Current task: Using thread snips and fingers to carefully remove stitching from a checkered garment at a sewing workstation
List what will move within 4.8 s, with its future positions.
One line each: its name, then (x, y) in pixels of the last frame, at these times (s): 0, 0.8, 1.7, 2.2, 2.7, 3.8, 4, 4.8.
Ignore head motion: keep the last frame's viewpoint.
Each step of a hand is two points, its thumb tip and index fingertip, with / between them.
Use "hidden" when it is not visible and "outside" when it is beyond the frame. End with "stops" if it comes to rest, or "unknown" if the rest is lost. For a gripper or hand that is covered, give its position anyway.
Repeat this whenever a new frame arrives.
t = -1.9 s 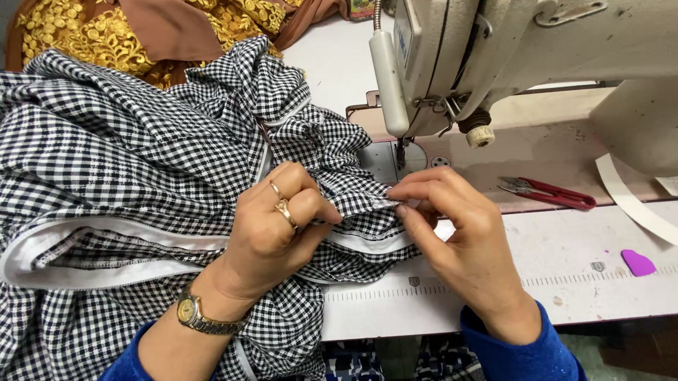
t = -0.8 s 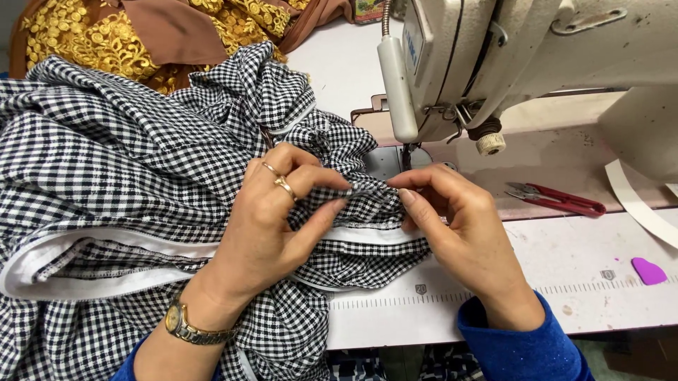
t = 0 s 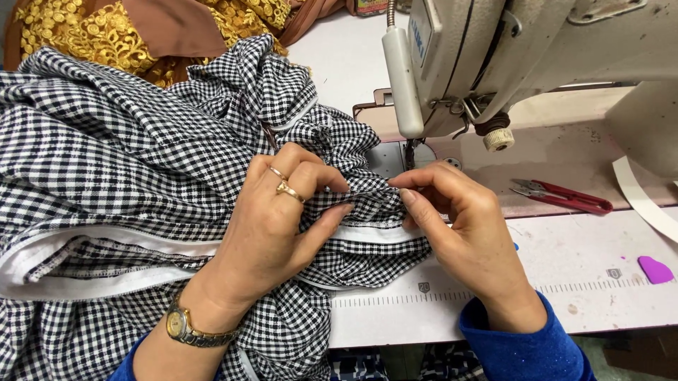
black-and-white checkered garment: (191, 186) (195, 186) (199, 186) (201, 185) (204, 187) (187, 199) (185, 203) (175, 224)
left hand: (347, 203)/(339, 185) (349, 208)/(352, 197) (349, 203)/(365, 208) (362, 235)/(365, 222) (377, 213)/(366, 176) (320, 225)/(321, 214) (314, 227)/(317, 222) (379, 265)/(358, 167)
right hand: (406, 195)/(391, 186) (404, 196)/(389, 189) (386, 207)/(385, 194) (379, 189)/(375, 185) (407, 201)/(400, 204) (385, 203)/(378, 190) (396, 201)/(385, 198) (408, 145)/(401, 161)

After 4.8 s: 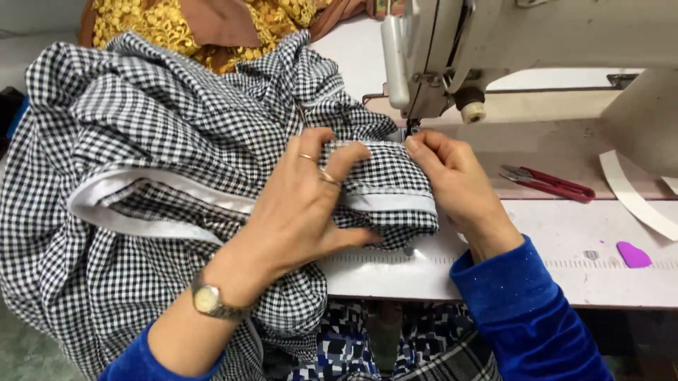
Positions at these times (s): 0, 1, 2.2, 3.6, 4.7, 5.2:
black-and-white checkered garment: (212, 180) (207, 171) (221, 158) (223, 156) (224, 155) (218, 146)
left hand: (372, 238)/(362, 151) (367, 110)/(350, 136) (329, 142)/(359, 129) (350, 160)/(374, 123) (351, 158)/(372, 122) (346, 155)/(370, 123)
right hand: (409, 142)/(402, 155) (381, 167)/(385, 158) (408, 150)/(399, 136) (407, 157)/(391, 143) (405, 161)/(394, 146) (401, 157)/(391, 143)

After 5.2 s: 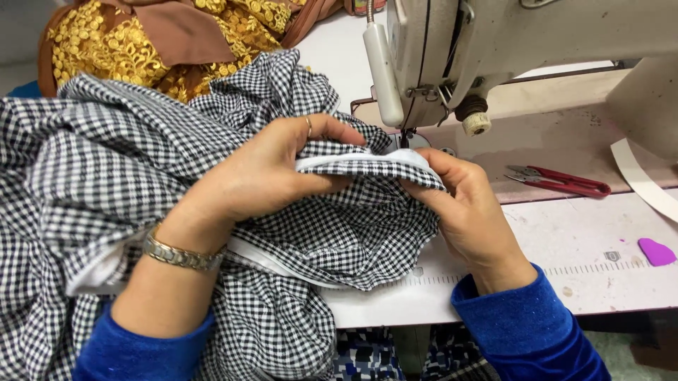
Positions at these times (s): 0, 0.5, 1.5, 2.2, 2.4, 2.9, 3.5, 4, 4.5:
black-and-white checkered garment: (196, 196) (193, 181) (200, 182) stops
left hand: (340, 186)/(364, 148) (340, 181)/(355, 142) (326, 186)/(356, 141) (329, 185)/(355, 141) (339, 174)/(355, 142) (333, 161)/(354, 141) (332, 159)/(355, 141) (325, 157)/(355, 150) (326, 153)/(354, 149)
right hand: (401, 180)/(388, 165) (377, 188)/(375, 165) (390, 177)/(381, 169) (391, 172)/(379, 163) (389, 173)/(377, 161) (387, 174)/(380, 169) (386, 176)/(379, 173) (390, 182)/(372, 167) (391, 182)/(371, 165)

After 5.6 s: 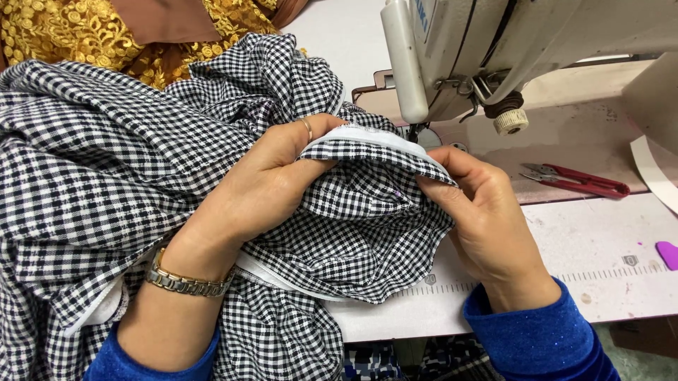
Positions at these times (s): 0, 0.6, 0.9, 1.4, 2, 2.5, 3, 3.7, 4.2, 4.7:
black-and-white checkered garment: (195, 187) (196, 186) (197, 185) (197, 184) (194, 187) (190, 196) (195, 218) (194, 233) (182, 237) (203, 223)
left hand: (340, 149)/(367, 147) (340, 148)/(365, 148) (340, 148)/(364, 148) (341, 146)/(368, 144) (365, 198)/(377, 148) (363, 173)/(353, 201) (310, 262)/(316, 234) (346, 240)/(337, 237) (328, 261)/(332, 257) (352, 258)/(360, 250)
right hand: (421, 179)/(409, 171) (419, 181)/(407, 173) (420, 180)/(407, 173) (418, 183)/(406, 175) (401, 196)/(400, 173) (473, 195)/(434, 221) (427, 207)/(422, 202) (410, 241)/(401, 228) (428, 212)/(425, 207) (450, 198)/(457, 198)

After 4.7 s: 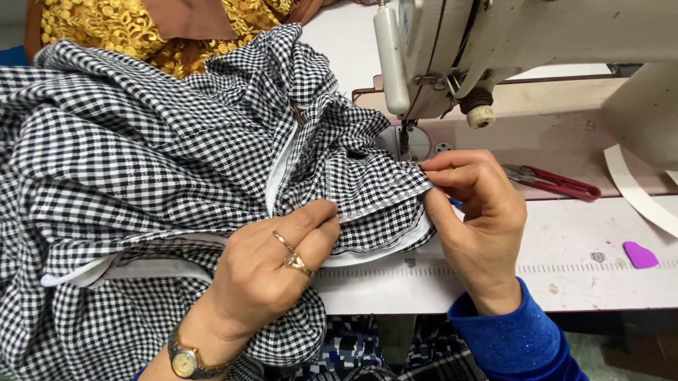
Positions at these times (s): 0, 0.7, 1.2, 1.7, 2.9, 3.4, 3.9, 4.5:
black-and-white checkered garment: (196, 185) (207, 177) (200, 172) (199, 163) (196, 147) stops
red thread snips: (551, 181) (551, 181) (551, 181) (536, 172) (397, 206) stops
left hand: (328, 227)/(336, 221) (342, 192)/(358, 183) (376, 175)/(382, 187) (364, 174)/(372, 183) (356, 170)/(371, 170) stops
right hand: (429, 184)/(432, 182) (405, 190)/(395, 185) (432, 175)/(421, 153) (547, 184)/(528, 154) (402, 181)/(357, 205) (401, 179)/(356, 206) (402, 176)/(356, 204) (396, 182)/(362, 203)

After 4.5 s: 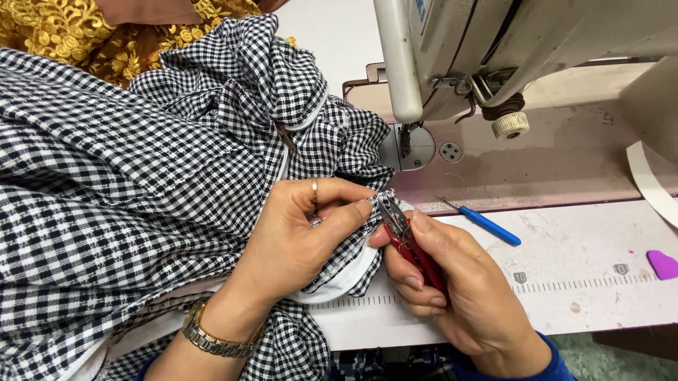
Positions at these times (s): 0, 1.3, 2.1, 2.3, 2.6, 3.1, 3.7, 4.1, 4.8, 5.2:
black-and-white checkered garment: (173, 188) (175, 189) (174, 190) (178, 192) (180, 192) (182, 191) (184, 190) stops
red thread snips: (411, 248) (405, 244) (437, 221) (439, 211) (449, 225) (430, 256) (419, 261) stops
left hand: (368, 207)/(383, 203) (368, 203)/(378, 216) (373, 210)/(384, 215) (396, 237)/(387, 216) (387, 224)/(383, 216) (364, 220)/(364, 230) stops
right hand: (414, 220)/(372, 240) (412, 221)/(370, 243) (447, 201)/(408, 224) (395, 222)/(385, 203) (399, 223)/(397, 219) (436, 236)/(407, 252) (423, 241)/(398, 265) stops

